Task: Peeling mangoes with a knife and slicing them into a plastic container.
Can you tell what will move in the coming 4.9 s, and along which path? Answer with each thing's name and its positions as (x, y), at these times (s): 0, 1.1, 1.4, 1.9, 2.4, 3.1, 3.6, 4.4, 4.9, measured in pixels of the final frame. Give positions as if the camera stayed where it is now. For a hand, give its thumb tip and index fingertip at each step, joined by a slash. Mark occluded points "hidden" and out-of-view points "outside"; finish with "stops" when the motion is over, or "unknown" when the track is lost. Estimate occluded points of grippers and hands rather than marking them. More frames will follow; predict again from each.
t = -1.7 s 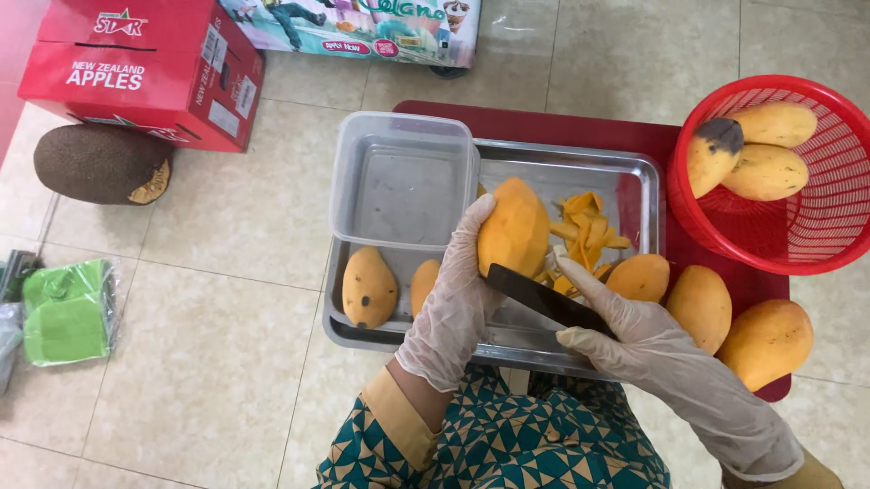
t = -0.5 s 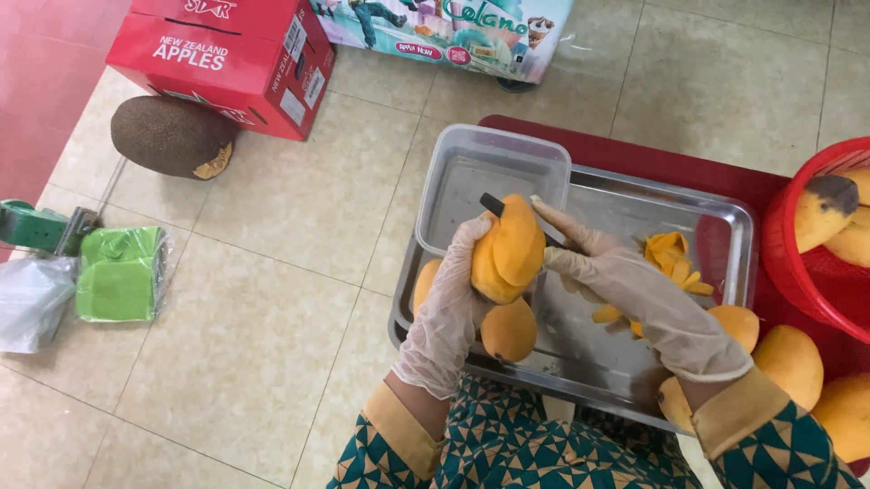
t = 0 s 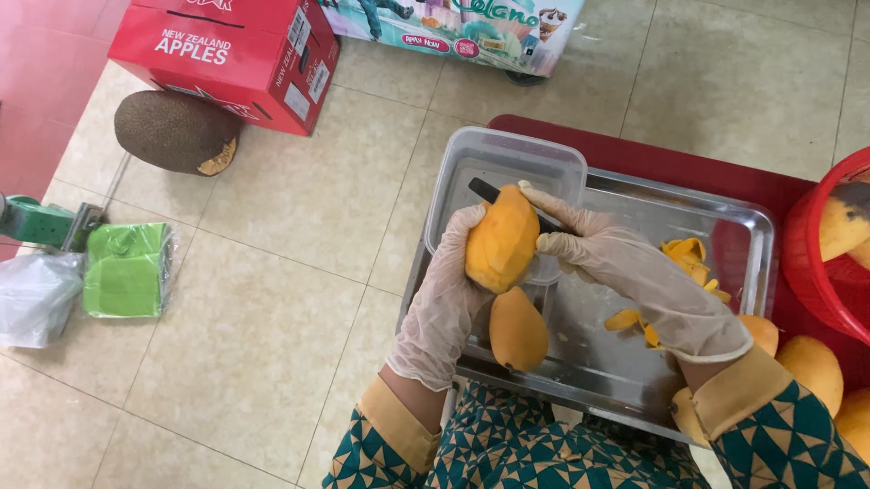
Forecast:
dark-bladed knife: (546, 224) (572, 302) (568, 307) (573, 290) (570, 301) (576, 283) (568, 246) (573, 253) (573, 301)
peeled mango: (502, 240) (498, 230) (506, 228) (526, 210) (524, 226) (521, 249) (518, 267) (480, 246) (472, 252)
left hand: (487, 201)/(506, 207) (468, 211)/(526, 207) (478, 211)/(551, 211) (479, 189)/(522, 187) (503, 207)/(522, 158) (508, 220)/(515, 205) (516, 226)/(522, 205) (452, 215)/(469, 214) (449, 223)/(475, 207)
right hand: (537, 237)/(532, 195) (592, 333)/(568, 257) (581, 333)/(561, 263) (582, 321)/(581, 249) (574, 332)/(575, 247) (545, 307)/(550, 222) (554, 265)/(543, 209) (577, 245)/(538, 227) (588, 321)/(567, 262)

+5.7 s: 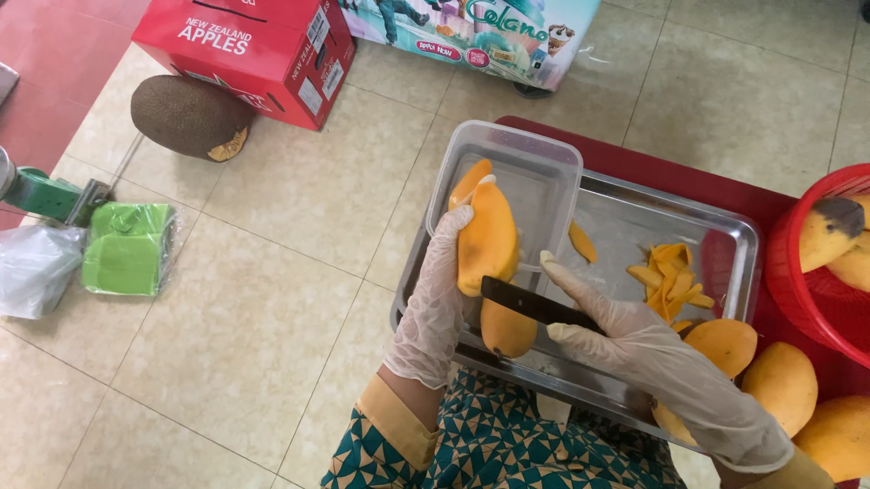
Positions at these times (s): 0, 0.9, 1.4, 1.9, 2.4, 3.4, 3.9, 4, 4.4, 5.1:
dark-bladed knife: (546, 310) (549, 284) (574, 267) (576, 265) (568, 255) (554, 218) (560, 187) (576, 181) (546, 249) (537, 217)
peeled mango: (487, 239) (506, 227) (529, 228) (527, 234) (522, 235) (508, 234) (494, 232) (490, 228) (498, 228) (502, 244)
left hand: (471, 206)/(490, 179) (486, 213)/(497, 184) (508, 216)/(530, 187) (511, 226)/(536, 188) (506, 226)/(531, 213) (495, 231)/(499, 218) (483, 231)/(486, 209) (472, 230)/(485, 205) (485, 230)/(487, 199) (485, 239)/(494, 216)
right hand: (556, 327)/(546, 262) (549, 311)/(547, 236) (558, 287)/(566, 203) (555, 284)/(561, 195) (550, 273)/(553, 195) (536, 235)/(537, 173) (560, 208)/(569, 162) (574, 199)/(585, 159) (554, 267)/(547, 207) (524, 228)/(528, 170)

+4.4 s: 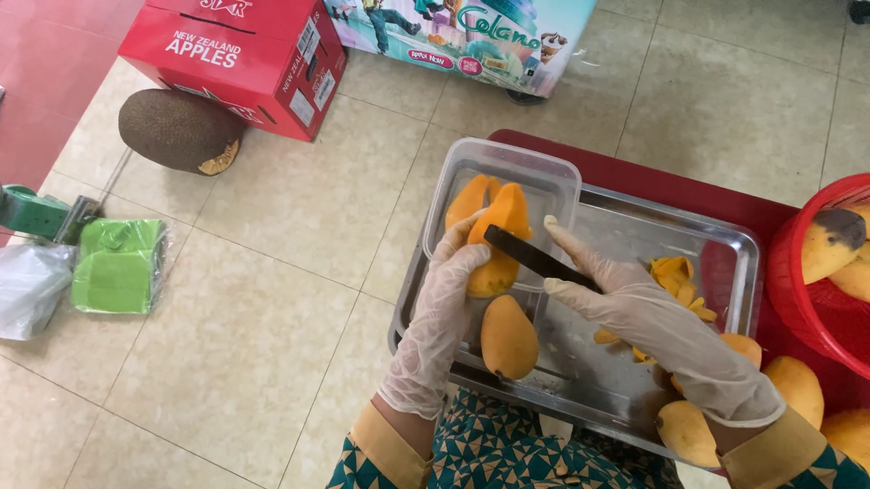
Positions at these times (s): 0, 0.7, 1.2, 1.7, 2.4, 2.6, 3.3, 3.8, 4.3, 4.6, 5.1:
dark-bladed knife: (546, 266) (537, 235) (561, 214) (546, 199) (602, 253) (528, 290) (537, 300) (539, 298) (546, 272) (555, 254) (547, 231)
peeled mango: (498, 244) (501, 260) (504, 258) (432, 233) (428, 227) (449, 226) (473, 225) (473, 222) (503, 230) (511, 245) (503, 253)
left hand: (484, 247)/(485, 215) (484, 257)/(492, 231) (490, 259)/(498, 218) (415, 225)/(419, 215) (405, 214)/(435, 201) (429, 216)/(443, 193) (455, 227)/(461, 187) (452, 223)/(458, 187) (471, 227)/(493, 204) (481, 225)/(506, 223) (497, 238)/(508, 227)
right hand: (555, 285)/(547, 222) (525, 247)/(526, 187) (557, 233)/(547, 191) (558, 231)/(541, 202) (592, 236)/(584, 188) (549, 315)/(534, 257) (551, 320)/(541, 256) (556, 320)/(542, 257) (541, 292)/(541, 222) (536, 274)/(536, 201) (532, 243)/(525, 194)

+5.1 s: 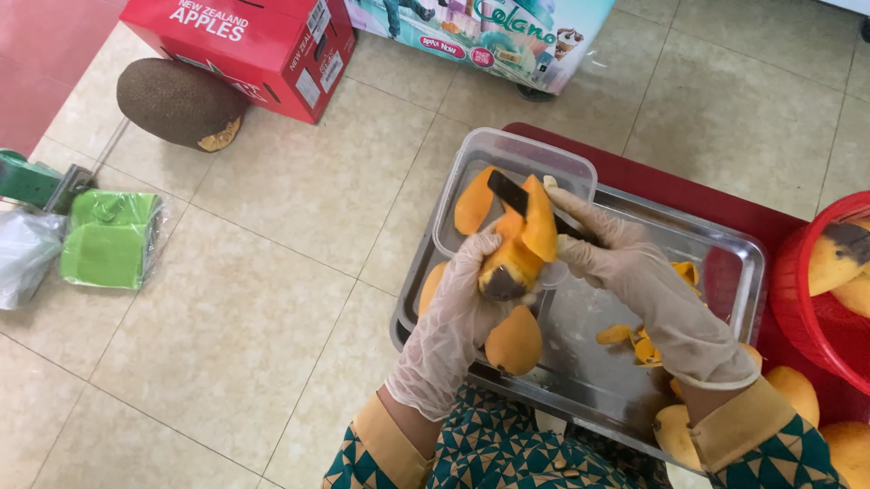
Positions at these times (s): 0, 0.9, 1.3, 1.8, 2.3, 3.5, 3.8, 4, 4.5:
dark-bladed knife: (564, 227) (588, 248) (560, 303) (560, 298) (570, 288) (558, 249) (562, 245) (562, 232) (577, 228)
peeled mango: (517, 247) (496, 233) (492, 229) (520, 237) (532, 239) (511, 239) (515, 245) (511, 252) (499, 241)
left hand: (512, 231)/(523, 221) (486, 237)/(499, 199) (479, 223)/(508, 208) (502, 233)/(521, 203) (508, 233)/(528, 209) (499, 229)/(518, 240) (506, 236)/(525, 248) (505, 237)/(523, 247) (482, 227)/(520, 252)
right hand: (549, 238)/(544, 188) (598, 247)/(568, 216) (580, 326)/(554, 272) (573, 322)/(558, 252) (569, 305)/(569, 235) (538, 263)/(545, 203) (538, 257)/(545, 200) (546, 250)/(554, 208) (577, 238)/(581, 201)

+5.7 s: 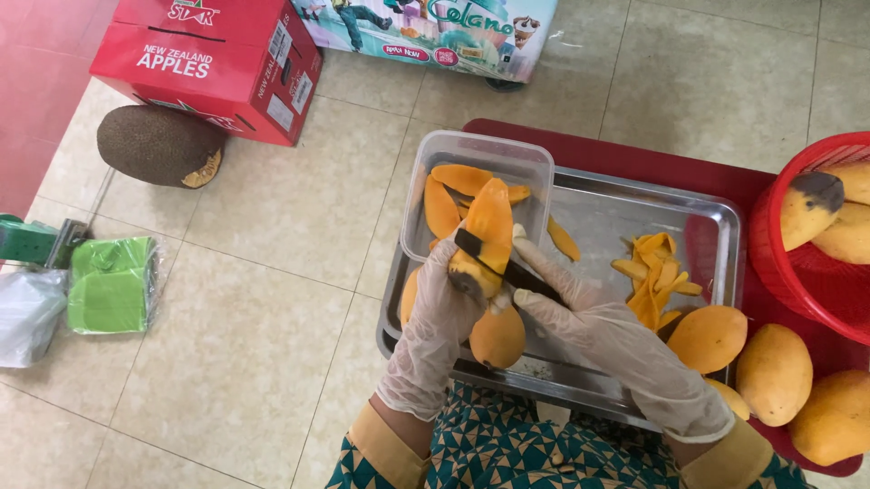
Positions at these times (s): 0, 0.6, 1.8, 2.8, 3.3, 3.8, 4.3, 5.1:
dark-bladed knife: (525, 278) (519, 205) outside outside outside (735, 355) (691, 359) (703, 319)
peeled mango: (483, 242) (482, 255) (647, 269) hidden hidden hidden hidden hidden
yellow mango with a blackened end: (809, 209) (809, 209) (809, 209) (781, 197) (853, 218) (682, 275) (669, 288) (654, 314)
left hand: (458, 230)/(506, 243) (453, 240)/(482, 233) (705, 317)/(690, 298) (822, 253)/(824, 222) outside/(857, 181) (662, 242)/(678, 248) (652, 253)/(684, 261) (651, 270)/(648, 277)
right hand: (523, 298)/(516, 240) (516, 225)/(507, 190) outside outside outside (741, 380)/(762, 317) (703, 383)/(712, 321) (687, 328)/(690, 282)

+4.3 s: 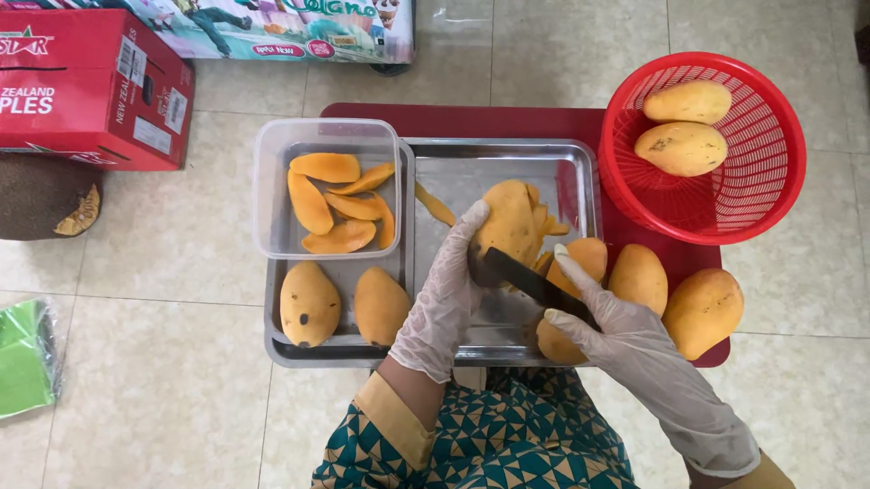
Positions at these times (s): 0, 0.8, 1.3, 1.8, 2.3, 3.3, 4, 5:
dark-bladed knife: (546, 293) (548, 254) (515, 208) (527, 302) (522, 258) (526, 299) (537, 224) (520, 304)
yellow mango with a blackened end: (504, 232) (517, 260) (503, 277) (486, 248) (487, 262) (481, 245) (496, 225) (479, 240)
left hand: (481, 202)/(523, 205) (507, 220)/(512, 227) (490, 237)/(504, 240) (465, 227)/(484, 224) (476, 225)/(481, 226) (457, 224)/(474, 224) (486, 190)/(493, 197) (457, 220)/(486, 217)
right hand: (555, 313)/(562, 254) (534, 266)/(536, 223) (525, 219)/(513, 207) (529, 321)/(539, 260) (509, 269)/(516, 228) (527, 319)/(533, 263) (526, 229)/(530, 190) (520, 322)/(522, 260)

